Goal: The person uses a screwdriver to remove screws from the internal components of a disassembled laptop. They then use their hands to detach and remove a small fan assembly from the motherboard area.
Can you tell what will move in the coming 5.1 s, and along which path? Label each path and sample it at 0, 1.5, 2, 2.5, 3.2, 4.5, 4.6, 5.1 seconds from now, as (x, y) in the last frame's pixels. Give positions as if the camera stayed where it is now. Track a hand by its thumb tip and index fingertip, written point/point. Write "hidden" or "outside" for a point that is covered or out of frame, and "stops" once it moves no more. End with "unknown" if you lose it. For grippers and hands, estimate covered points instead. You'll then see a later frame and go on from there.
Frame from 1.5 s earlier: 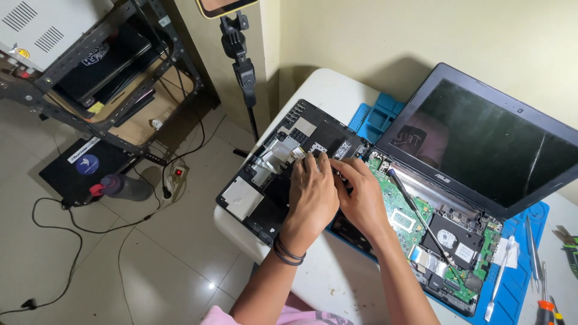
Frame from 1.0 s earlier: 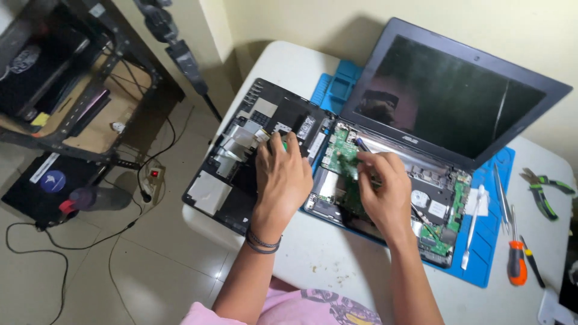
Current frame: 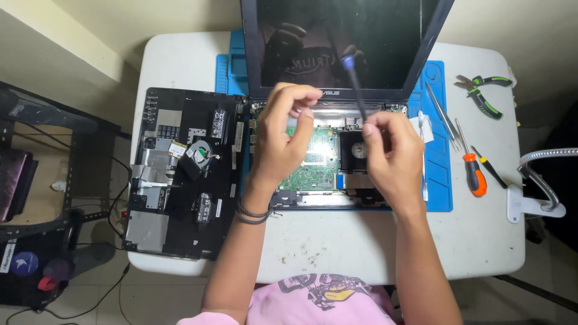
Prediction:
long black screwdriver with blue cap: (363, 110) (349, 91) (385, 107) (402, 111) (418, 117) (404, 105) (411, 102) (397, 97)
left hand: (306, 109)/(322, 94) (330, 137)/(336, 138) (317, 138)/(336, 129) (302, 126)/(322, 117) (306, 127)/(325, 120) (369, 115)/(388, 94) (371, 117)/(379, 96) (382, 117)/(385, 106)
right hand: (370, 123)/(367, 124) (360, 102)/(358, 93) (408, 93)/(421, 71) (427, 98)/(437, 94) (412, 116)/(414, 110) (393, 99)/(388, 110) (395, 104)/(378, 108) (402, 87)/(400, 81)

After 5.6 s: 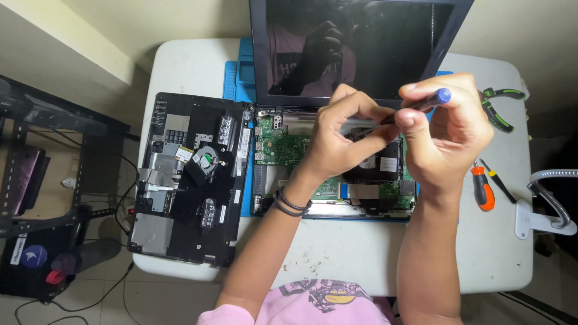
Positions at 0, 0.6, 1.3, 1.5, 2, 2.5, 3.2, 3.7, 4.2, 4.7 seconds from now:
long black screwdriver with blue cap: (397, 116) (393, 93) (397, 92) (394, 91) (396, 84) (396, 90) (407, 88) (451, 80) (453, 80) (430, 84)
left hand: (396, 127)/(390, 121) (380, 106)/(391, 95) (392, 106)/(387, 102) (391, 104)/(385, 103) (384, 105)/(387, 96) (388, 104)/(382, 101) (380, 108)/(387, 96) (329, 134)/(339, 124) (330, 126)/(331, 122) (349, 135)/(350, 129)
right hand: (406, 106)/(407, 96) (402, 82)/(436, 35) (404, 83)/(417, 77) (409, 87)/(401, 64) (392, 81)/(397, 70) (405, 86)/(418, 42) (394, 82)/(403, 60) (483, 53)/(489, 42) (482, 52)/(486, 42) (442, 59)/(447, 47)

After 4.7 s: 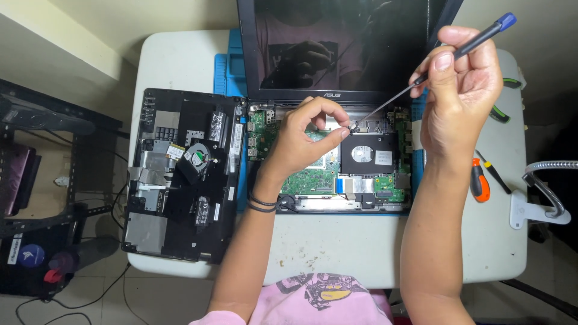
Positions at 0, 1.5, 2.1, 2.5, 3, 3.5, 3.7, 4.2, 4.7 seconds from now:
long black screwdriver with blue cap: (426, 77) (359, 122) (343, 138) (337, 152) (331, 150) (326, 142) (327, 145) (329, 138) (336, 131)
left hand: (345, 131)/(345, 124) (333, 136)/(341, 136) (331, 146)/(343, 143) (329, 169)/(338, 158) (322, 157)/(334, 157) (314, 154)/(304, 158) (329, 163)/(308, 155) (330, 153)/(321, 143) (327, 152)/(328, 146)
right hand: (439, 50)/(444, 37) (360, 115)/(360, 101) (344, 139)/(338, 130) (327, 160)/(318, 161) (325, 160)/(305, 144) (309, 155)/(331, 118) (322, 154)/(307, 138) (339, 137)/(325, 115) (321, 138)/(321, 105)

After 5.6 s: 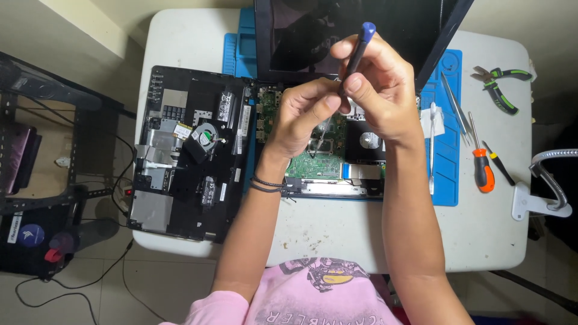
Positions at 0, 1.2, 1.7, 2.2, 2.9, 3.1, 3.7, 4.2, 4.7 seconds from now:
long black screwdriver with blue cap: (343, 88) (360, 88) (375, 99) (439, 90) (401, 91) (398, 89) (379, 127) (366, 139) (325, 151)
left hand: (335, 101)/(350, 96) (353, 110)/(343, 103) (341, 107)/(346, 103) (322, 140)/(331, 138) (327, 132)/(336, 124) (330, 136)/(337, 124) (304, 125)/(323, 119) (302, 127)/(323, 124) (322, 164)/(336, 161)
right hand: (347, 78)/(336, 51) (347, 100)/(371, 27) (375, 91)/(380, 51) (481, 64)/(497, 46) (428, 70)/(437, 54) (423, 69)/(431, 52) (393, 116)/(400, 99) (374, 131)/(377, 118) (313, 163)/(309, 159)

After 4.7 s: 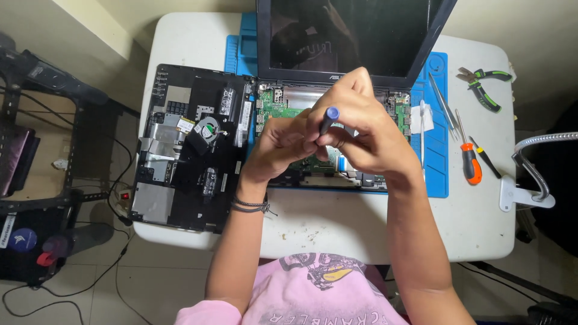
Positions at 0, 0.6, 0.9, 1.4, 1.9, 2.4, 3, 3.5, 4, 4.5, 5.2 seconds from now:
long black screwdriver with blue cap: (322, 132) (326, 132) (326, 124) (323, 127) (328, 116) (339, 109) (354, 108) (416, 93) (403, 92) (396, 93) (402, 92)
left hand: (319, 146)/(332, 143) (318, 137)/(332, 138) (324, 139)/(319, 129) (318, 134)/(333, 111) (330, 128)/(327, 113) (334, 121)/(339, 113) (307, 106)/(323, 107) (321, 128)/(325, 125) (339, 116)/(339, 113) (340, 117)/(341, 107) (341, 117)/(344, 110)
right hand: (311, 139)/(308, 138) (328, 131)/(314, 128) (321, 127)/(319, 120) (325, 118)/(317, 105) (341, 107)/(328, 80) (334, 103)/(337, 61) (363, 88)/(372, 45) (471, 63)/(483, 49) (441, 69)/(454, 58) (439, 69)/(449, 59) (442, 70)/(451, 62)

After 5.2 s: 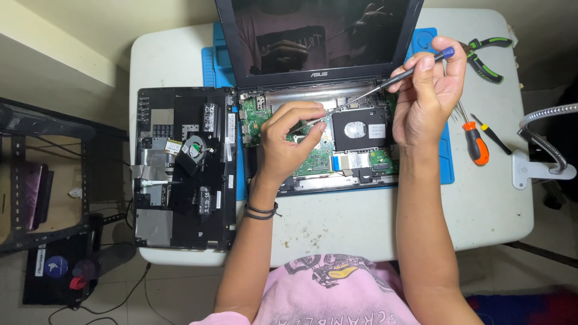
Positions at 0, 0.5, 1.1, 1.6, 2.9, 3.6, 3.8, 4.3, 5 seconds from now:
long black screwdriver with blue cap: (384, 86) (368, 76) (354, 69) (353, 69) (349, 68) (360, 76) (376, 84) (347, 65) (336, 63)
flat ribbon cable with blue tab: (350, 162) (350, 162) (350, 162) (350, 162) (341, 164) (347, 163) (334, 165) stops
left hand: (323, 122)/(324, 115) (315, 114)/(322, 101) (307, 111)/(312, 98) (308, 110)/(313, 98) (304, 111)/(310, 99) (313, 114)/(318, 103) (321, 120)/(327, 107) (300, 111)/(306, 99) (293, 111)/(299, 99)
right hand: (425, 56)/(435, 45) (427, 70)/(408, 63) (362, 116)/(347, 116) (350, 131)/(343, 125) (337, 174)/(342, 159) (342, 165)/(349, 157) (356, 127)/(351, 113) (335, 141)/(334, 125) (336, 118)/(328, 109)

